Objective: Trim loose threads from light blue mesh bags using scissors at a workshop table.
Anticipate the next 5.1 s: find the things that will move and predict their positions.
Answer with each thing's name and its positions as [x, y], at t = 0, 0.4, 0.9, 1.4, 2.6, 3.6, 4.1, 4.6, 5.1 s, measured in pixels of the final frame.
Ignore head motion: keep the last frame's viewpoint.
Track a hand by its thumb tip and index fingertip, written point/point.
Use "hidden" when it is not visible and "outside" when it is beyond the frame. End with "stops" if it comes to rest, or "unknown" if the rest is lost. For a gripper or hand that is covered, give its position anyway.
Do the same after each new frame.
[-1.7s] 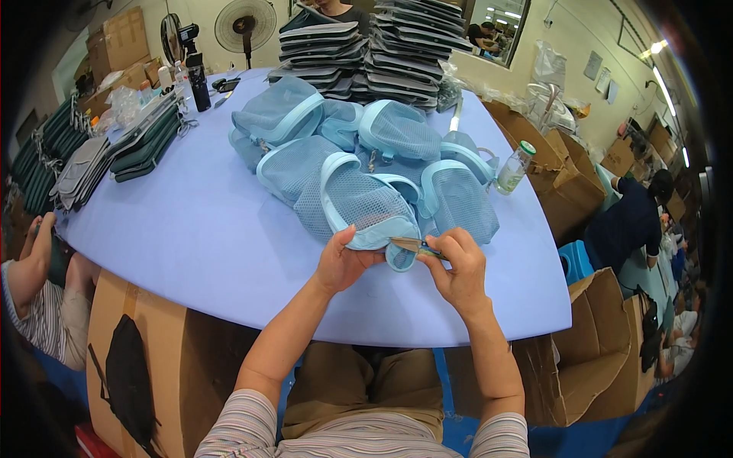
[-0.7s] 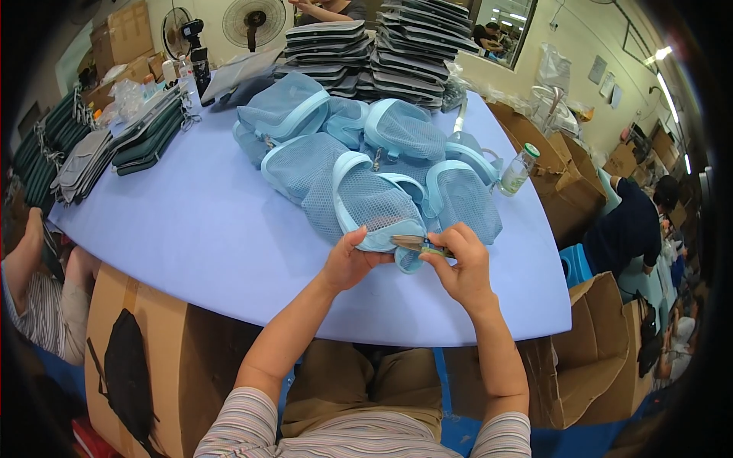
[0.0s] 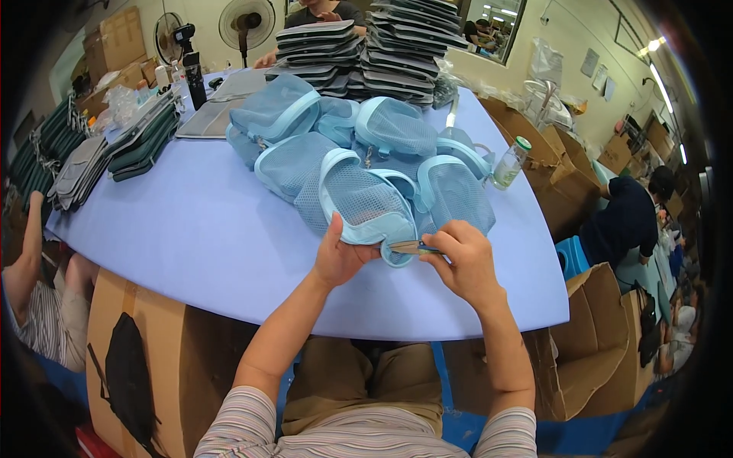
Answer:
thread snips: [417, 247] [414, 249] [411, 242] [415, 244] [411, 245] [407, 246] [378, 260] [458, 273] [410, 249]
left hand: [333, 210]/[384, 207] [331, 209]/[384, 207] [339, 219]/[392, 218] [332, 215]/[389, 212] [330, 215]/[387, 210] [329, 215]/[384, 211] [328, 224]/[381, 221] [318, 243]/[386, 211] [336, 250]/[387, 219]
right hand: [429, 257]/[435, 241] [423, 256]/[431, 243] [421, 253]/[430, 236] [424, 254]/[433, 240] [420, 255]/[428, 239] [413, 256]/[422, 244] [383, 253]/[384, 235] [438, 281]/[438, 290] [399, 240]/[405, 248]

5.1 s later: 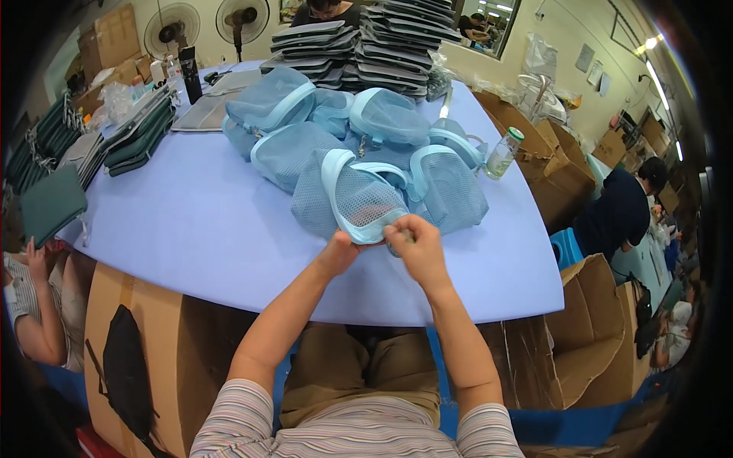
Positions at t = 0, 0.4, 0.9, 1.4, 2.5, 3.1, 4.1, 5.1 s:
thread snips: [404, 235] [409, 242] [449, 261] [420, 244] [408, 232] [408, 232] [405, 232] [423, 229]
left hand: [331, 234]/[381, 206] [315, 218]/[379, 200] [328, 226]/[379, 201] [375, 239]/[379, 207] [364, 227]/[370, 202] [365, 227]/[371, 204] [363, 227]/[370, 205] [381, 231]/[383, 209]
right hand: [393, 226]/[399, 234] [392, 240]/[395, 234] [420, 263]/[412, 269] [406, 248]/[418, 233] [415, 240]/[426, 228] [414, 239]/[424, 229] [416, 239]/[424, 225] [404, 226]/[409, 228]

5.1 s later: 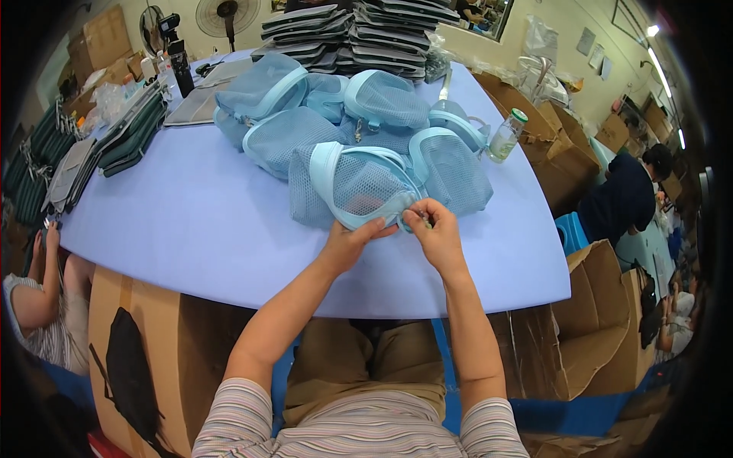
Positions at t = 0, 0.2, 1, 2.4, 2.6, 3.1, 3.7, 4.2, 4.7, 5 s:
light blue mesh bag: [353, 187] [353, 185] [354, 183] [352, 185] [353, 186] [357, 188] [390, 245] [351, 175] [338, 183] [329, 197]
thread snips: [425, 216] [441, 203] [425, 213] [412, 219] [412, 220] [440, 204] [439, 214] [430, 202] [420, 193] [408, 211]
left hand: [381, 220]/[382, 196] [378, 216]/[380, 192] [370, 216]/[374, 191] [364, 216]/[373, 194] [363, 216]/[374, 195] [373, 220]/[379, 196] [375, 250]/[381, 228] [316, 188]/[350, 177] [371, 224]/[363, 199] [351, 220]/[348, 200]
right hand: [405, 214]/[410, 216] [419, 205]/[420, 211] [435, 221]/[445, 204] [426, 227]/[433, 210] [425, 228]/[432, 211] [427, 216]/[432, 202] [429, 222]/[424, 212] [411, 198]/[421, 206] [406, 182]/[422, 197] [395, 209]/[407, 211]

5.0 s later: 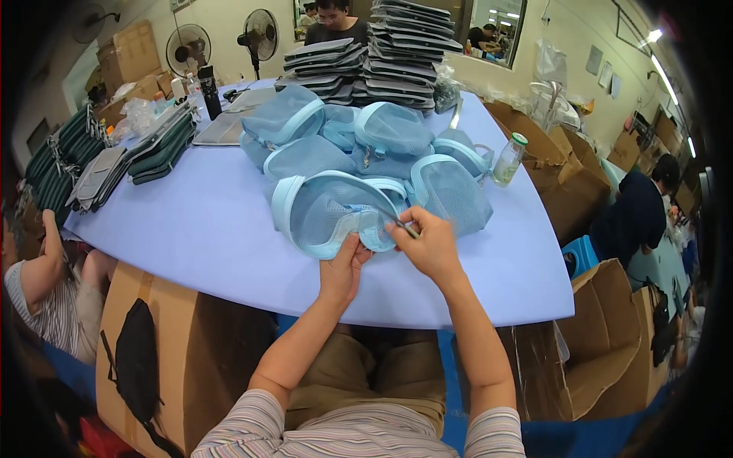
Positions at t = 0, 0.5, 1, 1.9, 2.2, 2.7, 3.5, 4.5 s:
light blue mesh bag: [334, 213] [325, 231] [335, 240] [352, 244] [370, 245] [389, 247] [392, 242] [374, 246]
thread snips: [404, 227] [401, 238] [417, 278] [487, 304] [475, 279] [455, 256] [463, 257] [446, 265]
left hand: [353, 234]/[352, 217] [366, 253]/[361, 238] [373, 256]/[371, 243] [381, 267]/[385, 254] [391, 273]/[398, 266] [405, 282]/[409, 276] [370, 333]/[368, 309] [383, 288]/[376, 261]
right hand: [393, 224]/[403, 227] [389, 242]/[396, 239] [398, 267]/[403, 255] [467, 306]/[461, 318] [459, 279]/[454, 274] [443, 258]/[443, 266] [447, 255]/[444, 261] [430, 260]/[427, 262]

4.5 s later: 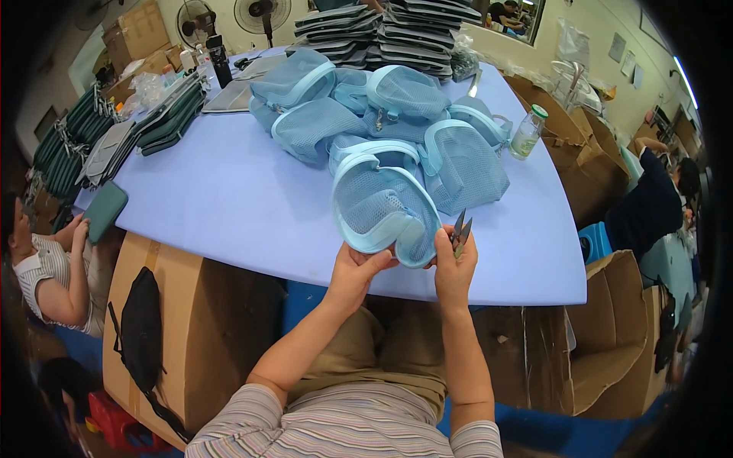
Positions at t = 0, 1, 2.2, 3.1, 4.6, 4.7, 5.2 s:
light blue mesh bag: [384, 211] [382, 197] hidden [379, 196] [343, 214] [338, 212] [376, 249]
thread snips: [459, 235] [449, 231] [415, 236] [431, 226] [399, 295] [386, 296] [476, 211]
left hand: [391, 256]/[385, 227] [391, 231]/[392, 220] unknown
right hand: [443, 229]/[439, 231] [435, 228]/[436, 237] [415, 242]/[430, 234] [427, 230]/[443, 225] [388, 282]/[405, 269] [378, 288]/[395, 272] [458, 216]/[459, 204]

